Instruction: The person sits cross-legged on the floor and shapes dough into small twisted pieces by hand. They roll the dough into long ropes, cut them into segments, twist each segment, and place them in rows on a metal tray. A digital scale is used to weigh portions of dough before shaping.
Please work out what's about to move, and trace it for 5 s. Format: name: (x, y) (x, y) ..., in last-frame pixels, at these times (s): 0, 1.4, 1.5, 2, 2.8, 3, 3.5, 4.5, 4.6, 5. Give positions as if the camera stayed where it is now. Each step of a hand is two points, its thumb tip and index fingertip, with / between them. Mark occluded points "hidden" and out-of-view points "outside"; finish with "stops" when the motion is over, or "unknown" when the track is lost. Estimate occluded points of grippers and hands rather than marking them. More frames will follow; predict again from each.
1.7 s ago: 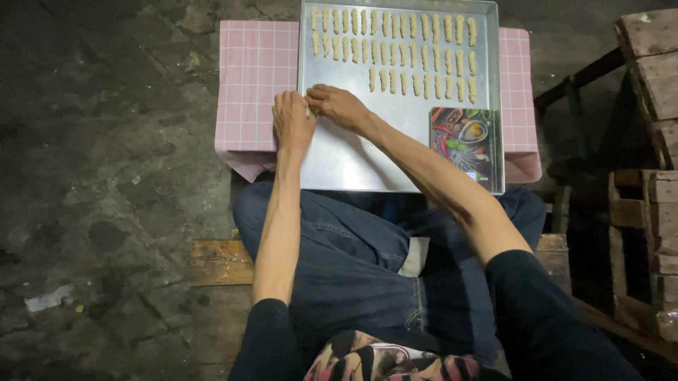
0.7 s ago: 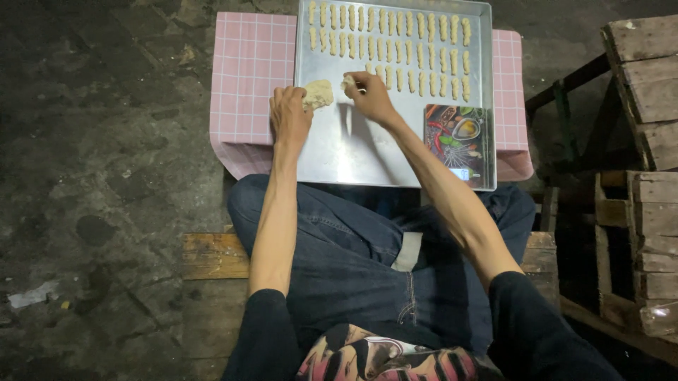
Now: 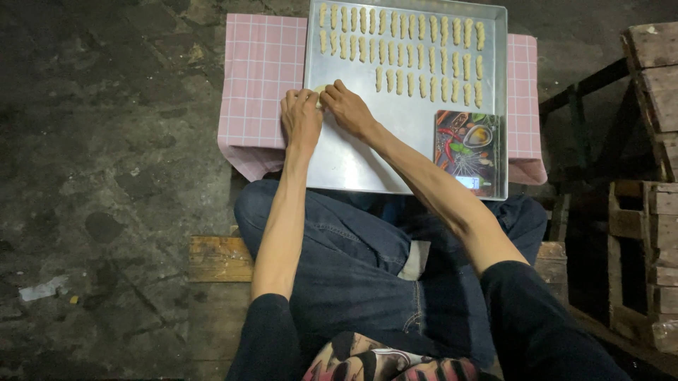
small portion of dough: hidden (479, 147) (479, 147) (481, 148) (488, 148) (488, 148) (488, 148) (472, 136) (454, 133) hidden
left hand: (317, 112)/(318, 100) (326, 109)/(320, 100) (326, 109)/(321, 100) (319, 113)/(314, 95) (313, 114)/(312, 105) (312, 113)/(313, 106) (322, 115)/(315, 104) (360, 108)/(356, 101) (381, 110)/(382, 104) (380, 119)/(391, 129)
right hand: (328, 106)/(325, 101) (501, 141)/(497, 134) (506, 143)/(503, 135) (492, 154)/(496, 142) (317, 107)/(318, 104) (318, 108)/(318, 105) (446, 116)/(449, 108) (473, 143)/(475, 132) (457, 133)/(458, 123) (393, 152)/(390, 129)

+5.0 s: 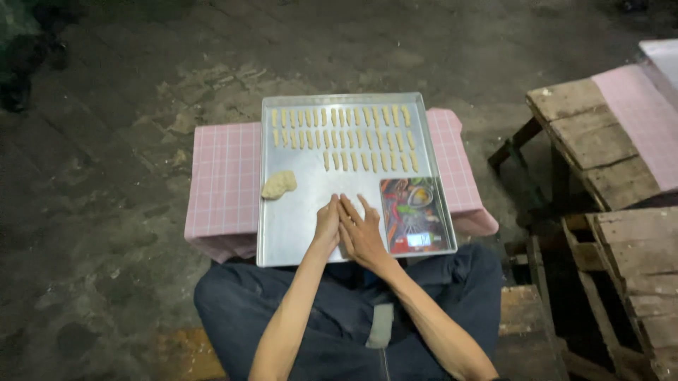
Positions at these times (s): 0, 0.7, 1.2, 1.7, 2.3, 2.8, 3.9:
small portion of dough: hidden hidden (370, 213) (383, 226) (326, 212) hidden hidden
left hand: (334, 195)/(346, 203) (375, 208)/(377, 212) (335, 192)/(352, 196) (326, 190)/(343, 195) (309, 182)/(323, 208) (387, 227)/(383, 219) (312, 189)/(330, 214)
right hand: (342, 224)/(335, 204) (382, 199)/(359, 199) (369, 204)/(368, 201) (386, 202)/(393, 226) (368, 217)/(357, 197) (386, 200)/(366, 203) (383, 207)/(361, 202)

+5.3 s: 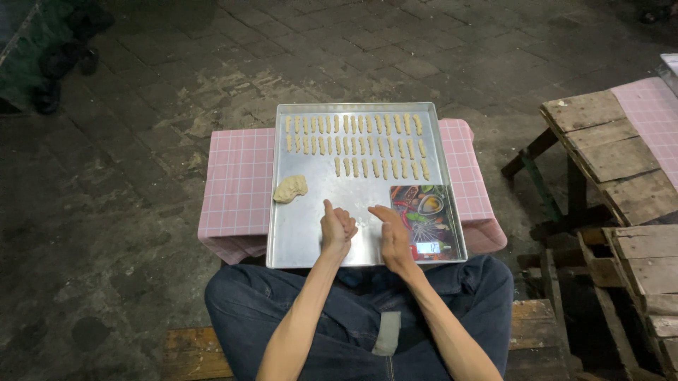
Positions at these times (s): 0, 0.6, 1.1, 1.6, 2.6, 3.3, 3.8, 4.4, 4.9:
small portion of dough: hidden (396, 234) hidden hidden hidden (350, 231) (346, 232) (346, 249) hidden
left hand: (322, 200)/(342, 223) (376, 220)/(390, 220) (353, 203)/(381, 212) (329, 196)/(333, 221) (349, 209)/(366, 212) (269, 191)/(258, 187) (274, 197)/(271, 198) (269, 184)/(273, 193) (272, 189)/(276, 192)
right hand: (388, 222)/(370, 210) (401, 209)/(397, 223) (374, 232)/(355, 215) (403, 216)/(375, 211) (418, 205)/(405, 236) (361, 254)/(361, 235) (351, 234)/(344, 227) (348, 268)/(342, 244) (316, 214)/(326, 186)

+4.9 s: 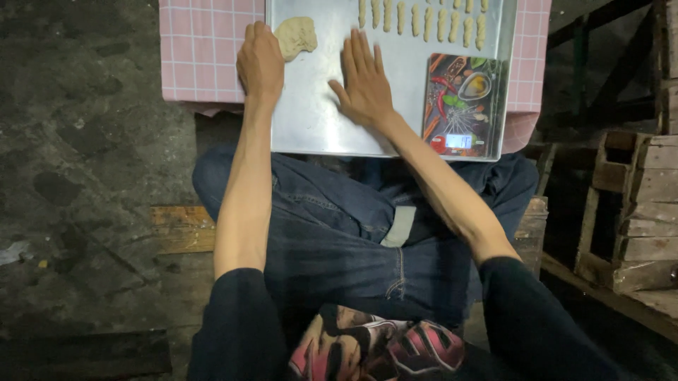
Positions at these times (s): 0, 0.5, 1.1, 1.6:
right hand: (328, 80)/(346, 37) (328, 86)/(335, 38) (351, 120)/(355, 83) unknown

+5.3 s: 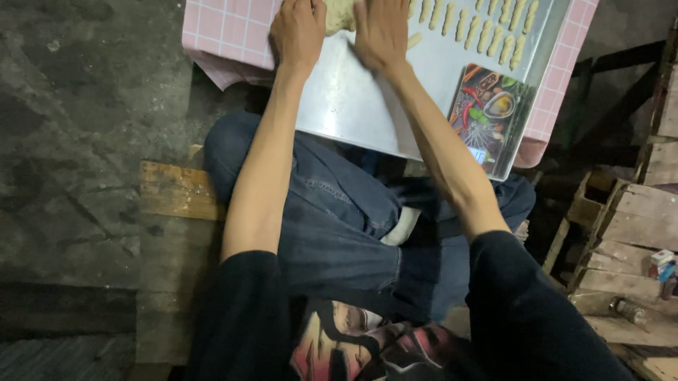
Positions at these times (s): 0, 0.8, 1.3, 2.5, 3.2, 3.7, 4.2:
small portion of dough: hidden (391, 102) (396, 70) hidden (402, 141) (405, 135) (408, 129)
left hand: outside (305, 1)/outside (303, 1)/(301, 15) outside unknown

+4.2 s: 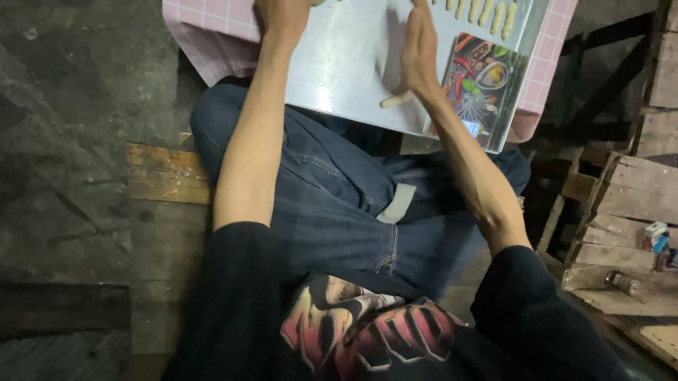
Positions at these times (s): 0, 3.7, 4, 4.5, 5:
small portion of dough: (409, 96) (391, 97) (388, 91) (381, 84) (386, 30)
right hand: (415, 16)/outside (390, 104)/(388, 72) (415, 87)/(411, 73) (411, 104)/(411, 96) (387, 5)/outside

